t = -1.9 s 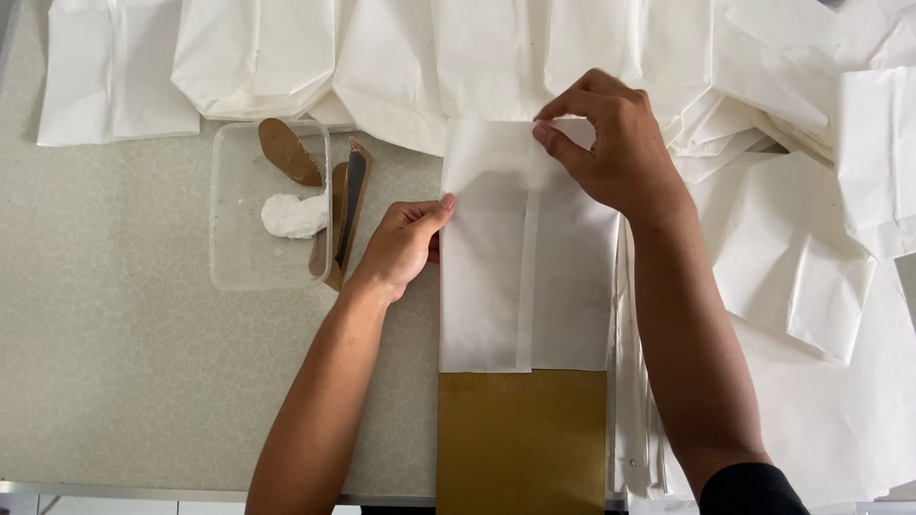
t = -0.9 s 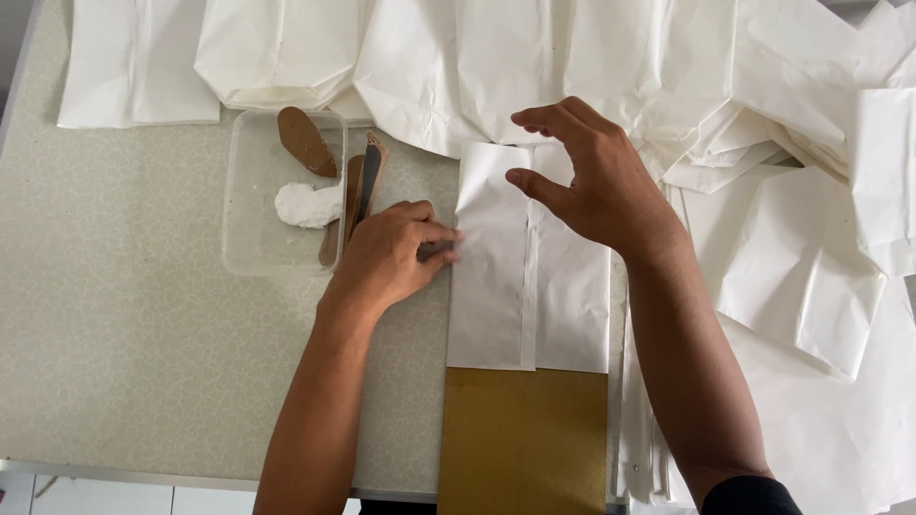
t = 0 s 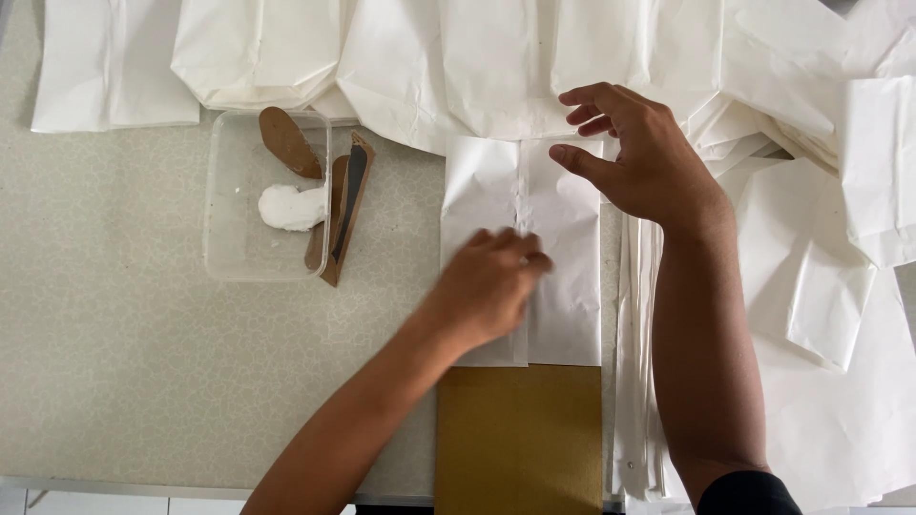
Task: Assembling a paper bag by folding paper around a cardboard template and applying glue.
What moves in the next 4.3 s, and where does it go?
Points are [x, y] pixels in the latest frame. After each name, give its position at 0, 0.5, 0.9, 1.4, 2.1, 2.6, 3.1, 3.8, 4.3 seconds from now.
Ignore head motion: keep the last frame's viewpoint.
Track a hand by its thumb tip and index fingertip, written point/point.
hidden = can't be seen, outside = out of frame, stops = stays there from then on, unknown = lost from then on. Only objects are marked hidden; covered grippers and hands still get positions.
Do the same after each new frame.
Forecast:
white paper bag: [521, 252] [522, 261] [515, 267] [513, 266] [518, 266] stops
left hand: [520, 284]/[546, 271] [580, 328]/[599, 261] [538, 262]/[507, 203] [552, 281]/[503, 185] [549, 276]/[529, 241] [564, 309]/[550, 285] [564, 303]/[550, 282] stops
right hand: [558, 153]/[563, 103] [561, 173]/[563, 147] [544, 179]/[539, 153] [530, 176]/[522, 145] [540, 170]/[541, 163] [551, 168]/[542, 165] [533, 181]/[533, 156] [532, 189]/[539, 165] [512, 193]/[527, 190]

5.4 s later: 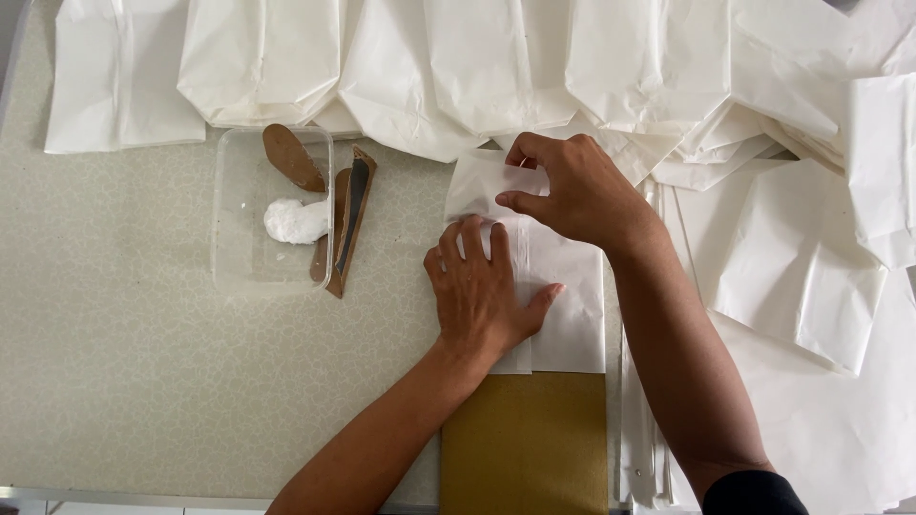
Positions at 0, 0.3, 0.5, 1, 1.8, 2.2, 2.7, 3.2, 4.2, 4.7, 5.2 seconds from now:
golden-brown cardboard template: [522, 436] [518, 435] [519, 434] [518, 444] [522, 445] [524, 447] [532, 432] [539, 425] [506, 425] stops
left hand: [550, 290]/[497, 234] [553, 292]/[476, 220] [553, 289]/[475, 212] [554, 294]/[556, 260] [583, 297]/[601, 261] [571, 282]/[578, 254] [572, 288]/[566, 247] [551, 279]/[538, 236] [484, 259]/[437, 202] [493, 257]/[461, 188] [507, 263]/[508, 227]
right hand: [507, 199]/[510, 172] [510, 190]/[513, 158] [508, 189]/[514, 166] [516, 157]/[538, 170] [511, 160]/[528, 175] [504, 164]/[523, 189] [491, 175]/[516, 200] [503, 222]/[502, 192] [519, 194]/[510, 176] [525, 192]/[515, 175] [520, 212]/[507, 199]

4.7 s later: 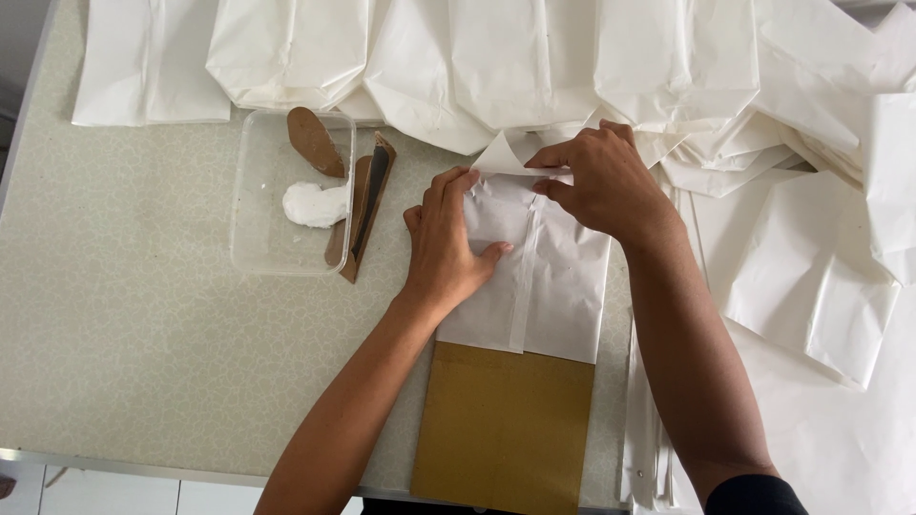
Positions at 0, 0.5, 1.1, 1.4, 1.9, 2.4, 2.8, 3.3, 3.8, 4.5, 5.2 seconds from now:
white paper bag: [527, 250] [530, 249] [525, 243] [531, 244] [525, 245] [535, 240] [535, 243] [538, 234] [535, 239] [549, 245] [533, 246]
golden-brown cardboard template: [505, 418] [511, 415] [509, 409] [510, 409] [515, 413] [521, 409] [524, 409] [529, 411] [528, 414] [545, 417] [538, 422]
left hand: [505, 251]/[478, 180] [519, 258]/[521, 222] [521, 251]/[501, 190] [518, 249]/[497, 192] [475, 191]/[455, 160] [465, 170]/[463, 154] [474, 198]/[456, 154] [475, 203]/[459, 164] [469, 181]/[459, 166] [503, 229]/[458, 148] [626, 340]/[641, 264]
right hand: [541, 188]/[532, 171] [535, 207]/[523, 194] [535, 258]/[521, 198] [603, 167]/[606, 168] [590, 182]/[595, 139] [581, 152]/[579, 131] [481, 126]/[513, 83] [484, 117]/[489, 95] [552, 44]/[567, 75] [609, 134]/[612, 145] [584, 135]/[589, 147]

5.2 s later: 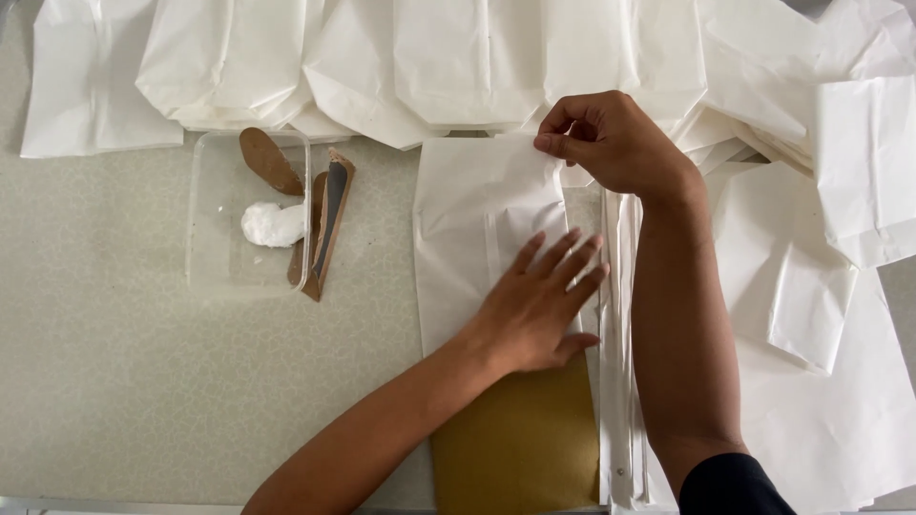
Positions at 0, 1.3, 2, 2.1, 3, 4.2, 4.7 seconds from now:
left hand: [597, 340]/[605, 265] [552, 303]/[555, 259] [543, 285]/[523, 278] [541, 282]/[523, 277] [491, 252]/[463, 207] [437, 235]/[437, 234] [484, 260]/[485, 210]
right hand: [539, 141]/[545, 152] [474, 179]/[490, 168] [459, 246]/[497, 236] [456, 247]/[500, 238] [524, 197]/[528, 194] [485, 259]/[503, 265] [521, 236]/[515, 203]

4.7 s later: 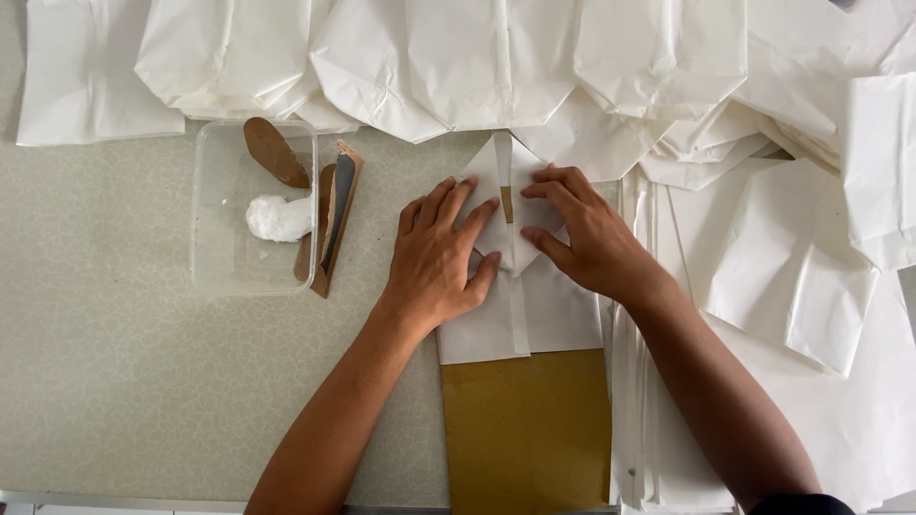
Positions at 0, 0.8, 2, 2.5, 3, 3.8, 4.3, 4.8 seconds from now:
white paper bag: [515, 253] [516, 255] [515, 257] [511, 261] [511, 264] [514, 268] [511, 285] [515, 265]
rounded brown cardboard glue spreader: [275, 152] [275, 152] [275, 152] [275, 152] [275, 152] [266, 201] [370, 166] [532, 229]
left hand: [493, 256]/[494, 204] [510, 270]/[500, 196] [503, 272]/[523, 217] [518, 283]/[521, 218] [508, 272]/[522, 209] [518, 270]/[508, 231] [521, 287]/[498, 207] [495, 271]/[507, 210]
right hand: [531, 232]/[525, 197] [511, 313]/[514, 201] [574, 189]/[538, 151] [526, 213]/[511, 169] [260, 132]/[262, 103] [265, 204]/[254, 208] [375, 181]/[356, 161] [538, 252]/[525, 262]

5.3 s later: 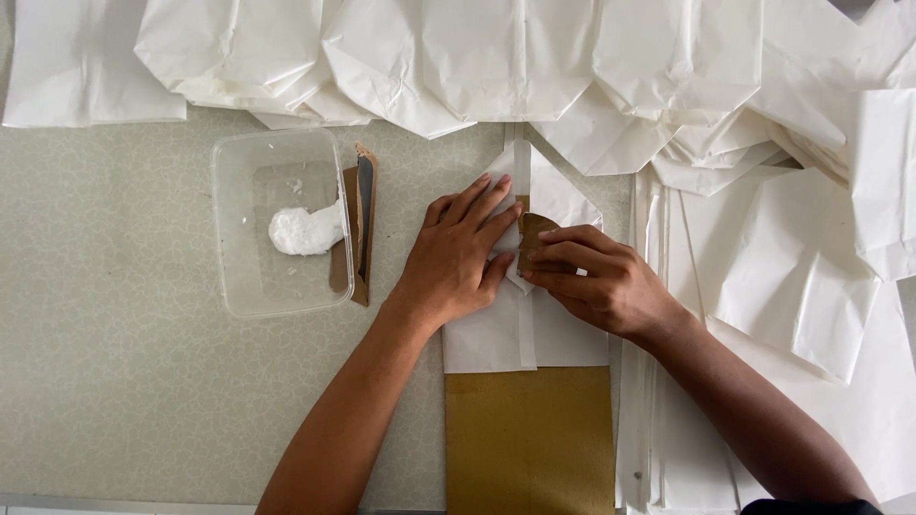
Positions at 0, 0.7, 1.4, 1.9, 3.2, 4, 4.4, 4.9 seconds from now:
rounded brown cardboard glue spreader: [538, 243] [557, 247] [547, 245] [537, 276] [294, 208] stops
right hand: [544, 273]/[529, 280] [560, 286]/[553, 285] [549, 278]/[540, 284] [546, 311]/[529, 316] [422, 81]/[457, 116] [724, 112]/[600, 136] [636, 157]/[630, 184] [614, 162]/[593, 164]

